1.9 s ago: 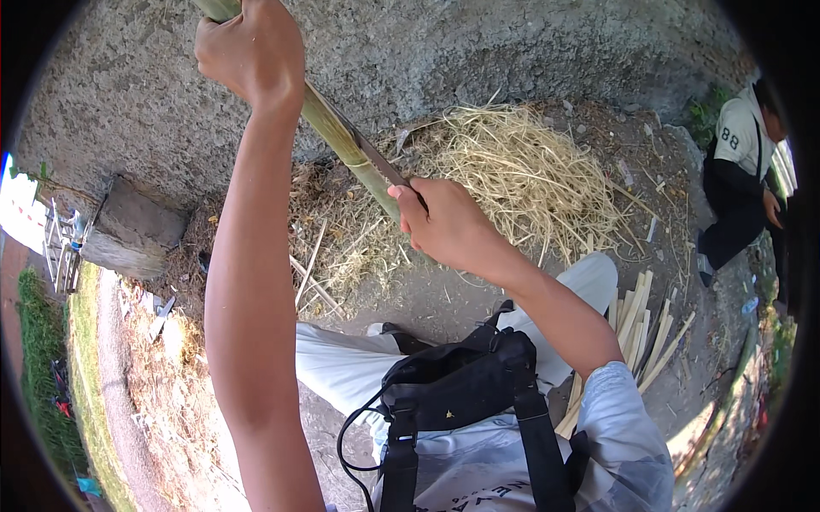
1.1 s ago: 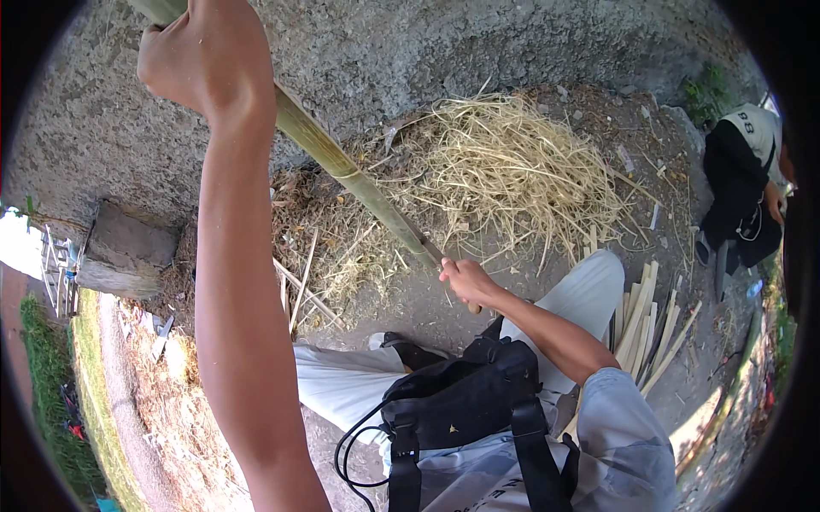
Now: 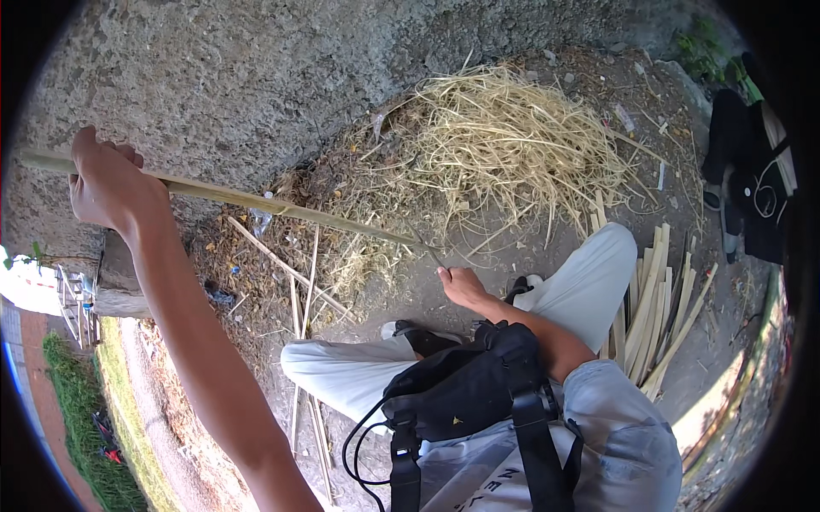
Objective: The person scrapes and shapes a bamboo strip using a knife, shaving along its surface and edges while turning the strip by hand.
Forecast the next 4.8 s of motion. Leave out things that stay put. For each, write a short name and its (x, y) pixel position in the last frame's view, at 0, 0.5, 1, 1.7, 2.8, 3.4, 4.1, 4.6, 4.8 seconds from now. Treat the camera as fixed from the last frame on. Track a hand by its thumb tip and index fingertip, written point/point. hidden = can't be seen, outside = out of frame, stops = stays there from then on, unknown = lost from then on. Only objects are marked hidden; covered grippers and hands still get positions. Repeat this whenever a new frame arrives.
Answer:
long split bamboo strip: (279, 209) (282, 209) (288, 210) (286, 202) (277, 294) (288, 318) (266, 319) (250, 312) (247, 358)
large knife with wooden handle: (434, 257) (442, 258) (440, 260) (442, 264) (460, 264) (461, 263) (467, 264) (472, 227) (487, 219)
left hand: (92, 124)/(101, 155) (96, 126)/(93, 160) (97, 123)/(93, 155) (100, 110)/(96, 144) (74, 326)/(70, 325) (102, 379)/(87, 387) (97, 365)/(77, 344) (114, 504)/(94, 494) unknown
right hand: (439, 266)/(450, 281) (445, 271)/(454, 270) (443, 272)/(452, 276) (449, 275)/(461, 298) (468, 276)/(476, 278) (466, 276)/(474, 289) (478, 278)/(480, 275) (475, 235)/(477, 251) (487, 226)/(488, 240)

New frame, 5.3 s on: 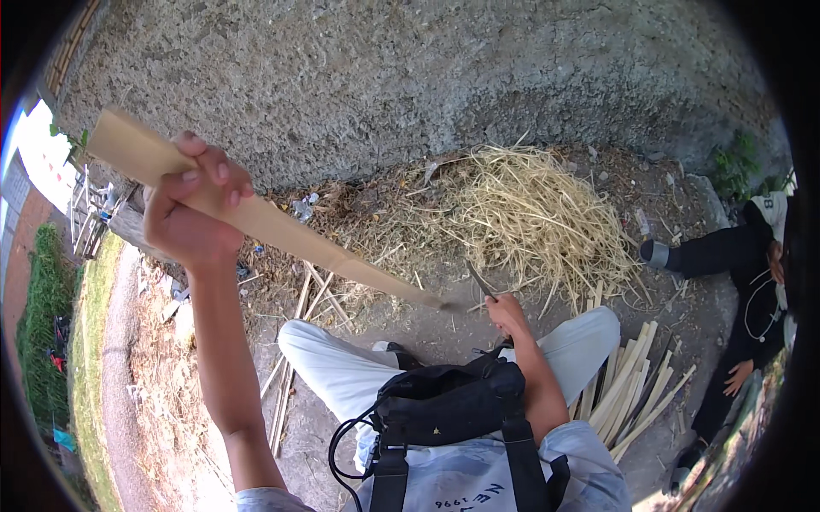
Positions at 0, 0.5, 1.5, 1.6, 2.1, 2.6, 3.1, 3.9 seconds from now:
long split bamboo strip: (336, 259) (398, 193) (397, 199) (398, 200) (392, 213) (401, 199) (397, 195) (386, 202)
large knife with wooden handle: (483, 285) (459, 207) (450, 178) (450, 175) (444, 224) (441, 205) (440, 213) (436, 229)
left hand: (177, 174)/(192, 143) outside/(372, 22) outside/(414, 29) outside/(418, 28) outside/(387, 35) outside/(380, 13) outside/(370, 26) outside/(340, 28)
right hand: (487, 291)/(490, 308) (479, 236)/(466, 248) (454, 204)/(443, 219) (452, 196)/(442, 211) (450, 236)/(446, 258) (447, 235)/(441, 254) (449, 231)/(450, 255) (445, 257)/(448, 277)

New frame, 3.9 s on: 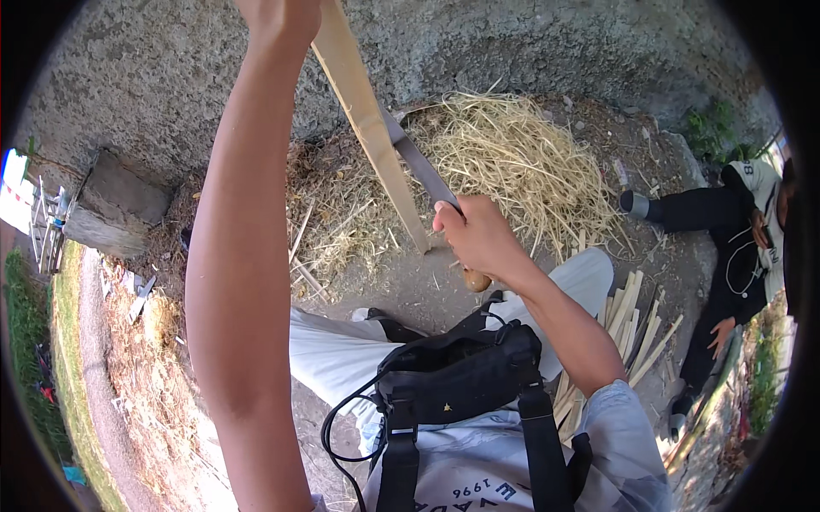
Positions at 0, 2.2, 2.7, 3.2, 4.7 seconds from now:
long split bamboo strip: (375, 138) (355, 128) (357, 124) hidden (328, 132)
large knife with wooden handle: (427, 174) (420, 214) (427, 234) (433, 241) (441, 259)
right hand: (440, 206)/(443, 229) (437, 248)/(444, 260) (439, 254)/(445, 266) (441, 260)/(447, 269) (452, 281)/(456, 285)

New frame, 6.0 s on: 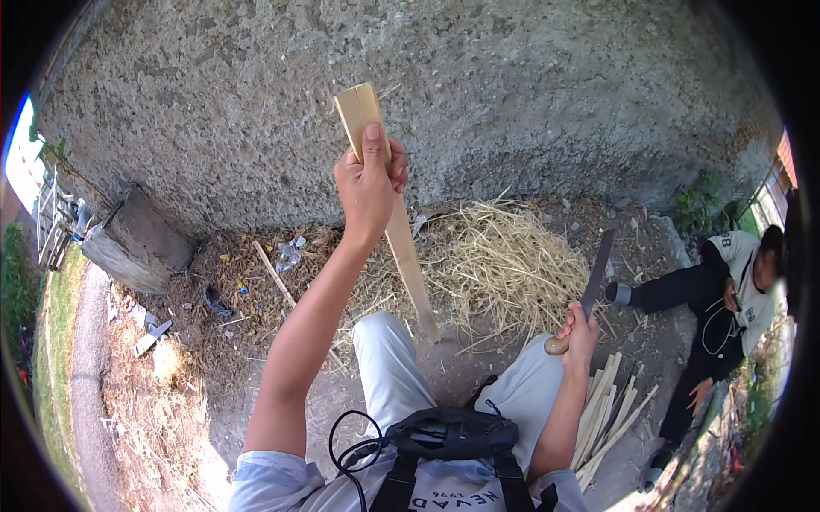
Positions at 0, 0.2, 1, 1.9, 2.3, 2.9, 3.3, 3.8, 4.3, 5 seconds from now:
long split bamboo strip: (405, 253) (405, 257) (436, 247) (406, 244) (419, 251) (406, 238) (405, 241) (406, 241) (412, 242) (438, 256)
large knife with wooden handle: (593, 284) (566, 265) (497, 272) (510, 285) (503, 283) (504, 284) (493, 284) (504, 286) (500, 287) (479, 228)
left hand: (368, 121)/(396, 149) (365, 114)/(390, 140) (427, 109)/(432, 126) (373, 93)/(378, 100) (420, 97)/(383, 105) (389, 91)/(363, 110) (389, 94)/(357, 108) (366, 84)/(359, 93) (347, 81)/(373, 87) (411, 91)/(418, 97)
right hand: (575, 301)/(571, 303) (553, 282)/(550, 286) (481, 285)/(484, 293) (496, 304)/(497, 307) (490, 301)/(492, 306) (490, 302)/(490, 306) (479, 302)/(480, 306) (488, 304)/(490, 308) (485, 304)/(487, 307) (441, 272)/(457, 267)

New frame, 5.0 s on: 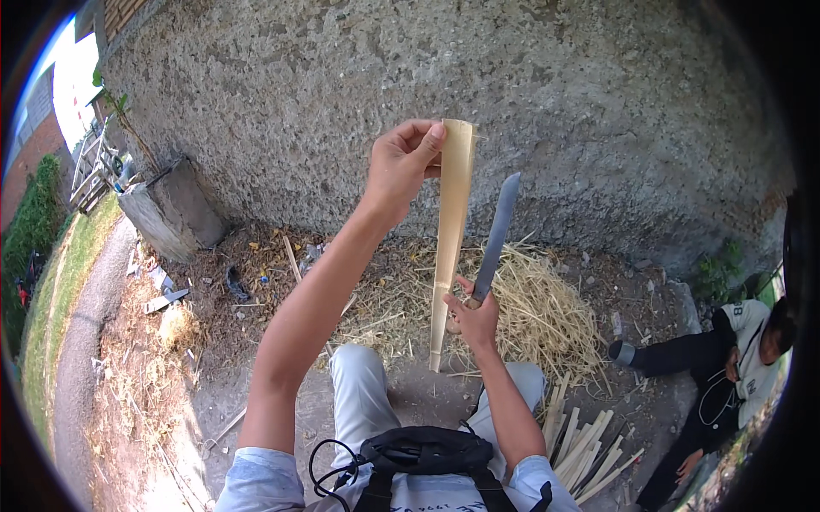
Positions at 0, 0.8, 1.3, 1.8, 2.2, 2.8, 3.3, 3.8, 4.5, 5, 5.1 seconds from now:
long split bamboo strip: (445, 271) (434, 266) (443, 270) (435, 267) (436, 268) (439, 265) (436, 266) (441, 269) (428, 263) (443, 270) (447, 270)
large knife with wooden handle: (491, 259) (469, 240) (476, 239) (466, 238) (465, 239) (469, 238) (470, 240) (472, 240) (443, 246) (479, 219) (479, 223)
left hand: (438, 122)/(445, 129) (415, 119)/(424, 131) (386, 169)/(379, 166) (419, 134)/(426, 137) (419, 132)/(427, 143) (424, 158)/(425, 151) (425, 159)/(418, 159) (398, 154)/(402, 162) (397, 63)/(454, 106) (446, 78)/(430, 124) (460, 85)/(438, 127)
right hand: (449, 292)/(465, 291) (439, 276)/(454, 283) (446, 274)/(460, 282) (440, 276)/(454, 282) (440, 276)/(453, 282) (442, 276)/(455, 282) (439, 276)/(453, 283) (442, 278)/(457, 285) (429, 279)/(440, 277) (491, 251)/(485, 251) (494, 253)/(488, 247)

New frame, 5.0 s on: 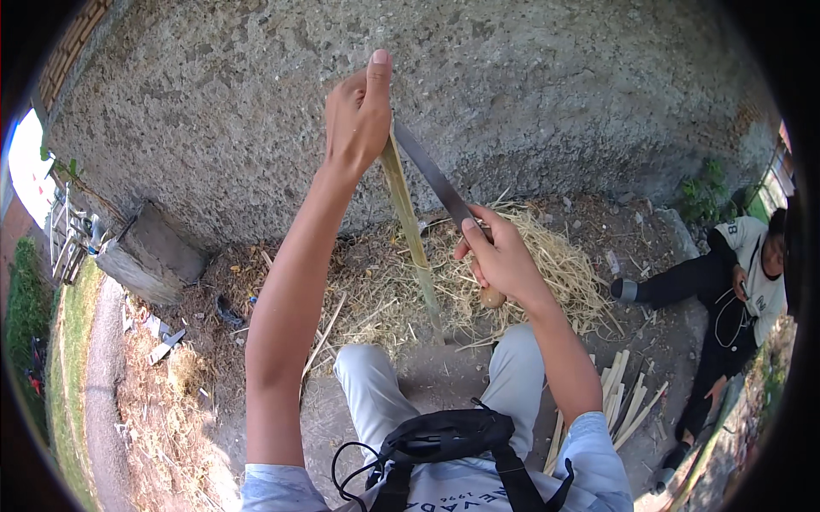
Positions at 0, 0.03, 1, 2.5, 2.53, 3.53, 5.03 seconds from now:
large knife with wooden handle: (445, 192) (446, 197) (437, 245) (428, 235) (428, 236) (434, 257) (448, 338)
left hand: (374, 53)/(369, 106) (390, 56)/(378, 106) (388, 68)/(379, 107) (384, 70)/(379, 114) (380, 72)/(377, 118) (392, 68)/(385, 102) (299, 83)/(314, 120)
right hand: (465, 222)/(459, 223) (469, 224)/(462, 218) (453, 260)/(449, 258) (446, 273)/(447, 263) (444, 270)/(446, 260) (449, 287)/(450, 276) (450, 349)/(452, 340)

